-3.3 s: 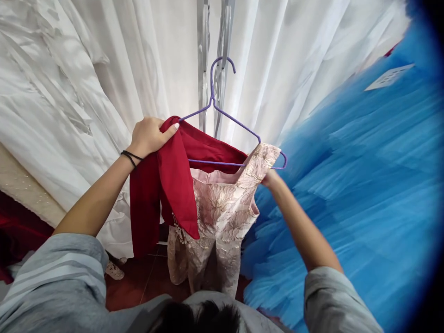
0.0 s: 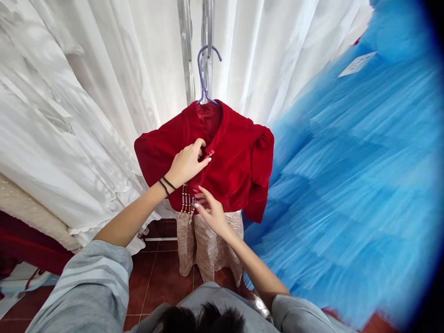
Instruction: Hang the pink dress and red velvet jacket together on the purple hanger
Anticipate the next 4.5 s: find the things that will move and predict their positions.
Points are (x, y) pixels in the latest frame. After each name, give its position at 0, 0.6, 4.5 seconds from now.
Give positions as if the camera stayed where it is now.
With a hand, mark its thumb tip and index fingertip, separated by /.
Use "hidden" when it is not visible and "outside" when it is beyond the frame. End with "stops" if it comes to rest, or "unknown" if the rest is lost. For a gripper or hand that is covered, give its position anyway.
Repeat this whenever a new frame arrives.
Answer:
red velvet jacket: (212, 166) (205, 169) (212, 284)
left hand: (210, 157)/(207, 150) (197, 149)/(199, 151) (147, 133)/(135, 120)
right hand: (202, 202)/(203, 190) (237, 204)/(241, 215) (257, 159)/(251, 161)

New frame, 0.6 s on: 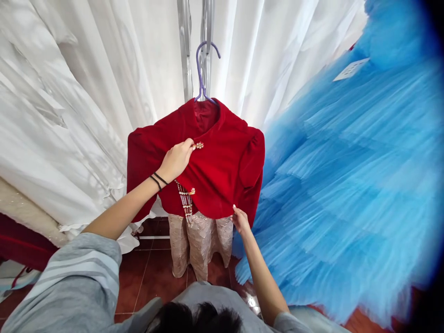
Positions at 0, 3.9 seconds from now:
red velvet jacket: (201, 166) (206, 279)
left hand: (193, 145)/(195, 147) (142, 128)/(130, 114)
right hand: (232, 202)/(236, 212) (253, 157)/(247, 159)

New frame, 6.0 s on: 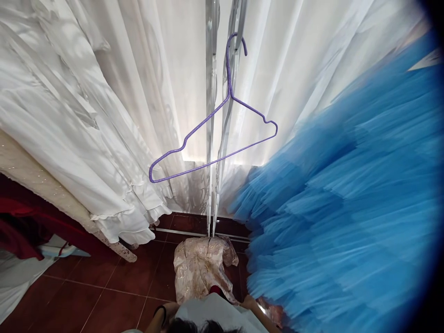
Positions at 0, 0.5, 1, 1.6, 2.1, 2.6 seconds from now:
pink brocade dress: hidden (204, 263) (209, 227) (210, 214) (223, 201) (222, 199)

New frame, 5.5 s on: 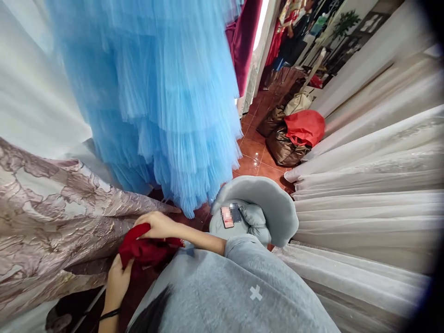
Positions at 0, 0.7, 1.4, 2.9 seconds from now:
red velvet jacket: (147, 250) (63, 290) outside hidden
pink brocade dress: (59, 217) (59, 217) (59, 217) (83, 218)
left hand: (134, 256)/(135, 257) (23, 297)/outside unknown
right hand: (138, 240)/(135, 236) (74, 238)/(39, 254) (18, 189)/outside outside/(34, 119)

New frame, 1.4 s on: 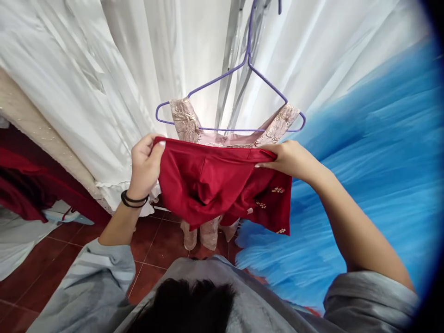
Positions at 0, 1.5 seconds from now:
red velvet jacket: (219, 183) (126, 170)
pink brocade dress: (219, 141) (220, 180)
left hand: (162, 139)/(165, 141) (135, 87)/(125, 87)
right hand: (258, 162)/(256, 154) (289, 125)/(289, 142)

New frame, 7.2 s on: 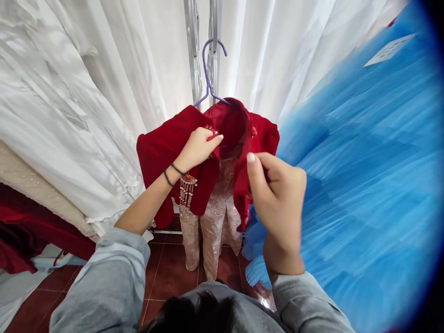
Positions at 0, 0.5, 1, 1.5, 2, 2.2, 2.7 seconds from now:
red velvet jacket: (205, 162) (217, 161) (209, 163) (206, 156) (201, 164) (198, 161) (207, 167)
left hand: (222, 138)/(208, 149) (211, 153)/(204, 158) (199, 138)/(197, 145) (167, 129)/(166, 121) (174, 132)/(175, 124) (184, 152)/(180, 134) (206, 125)/(210, 126)
right hand: (232, 160)/(230, 178) (200, 193)/(199, 183) (245, 201)/(246, 210) (261, 152)/(274, 135) (249, 95)/(248, 102) (241, 117)/(245, 120) (214, 143)/(222, 156)

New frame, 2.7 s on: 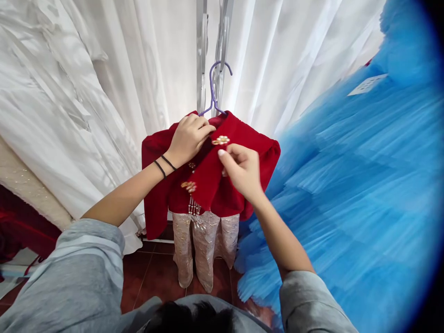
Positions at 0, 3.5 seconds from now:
red velvet jacket: (208, 173) (205, 294)
pink brocade dress: (205, 242) (206, 205)
left hand: (208, 133)/(212, 135) (159, 135)/(156, 141)
right hand: (215, 151)/(222, 164) (260, 136)/(254, 140)

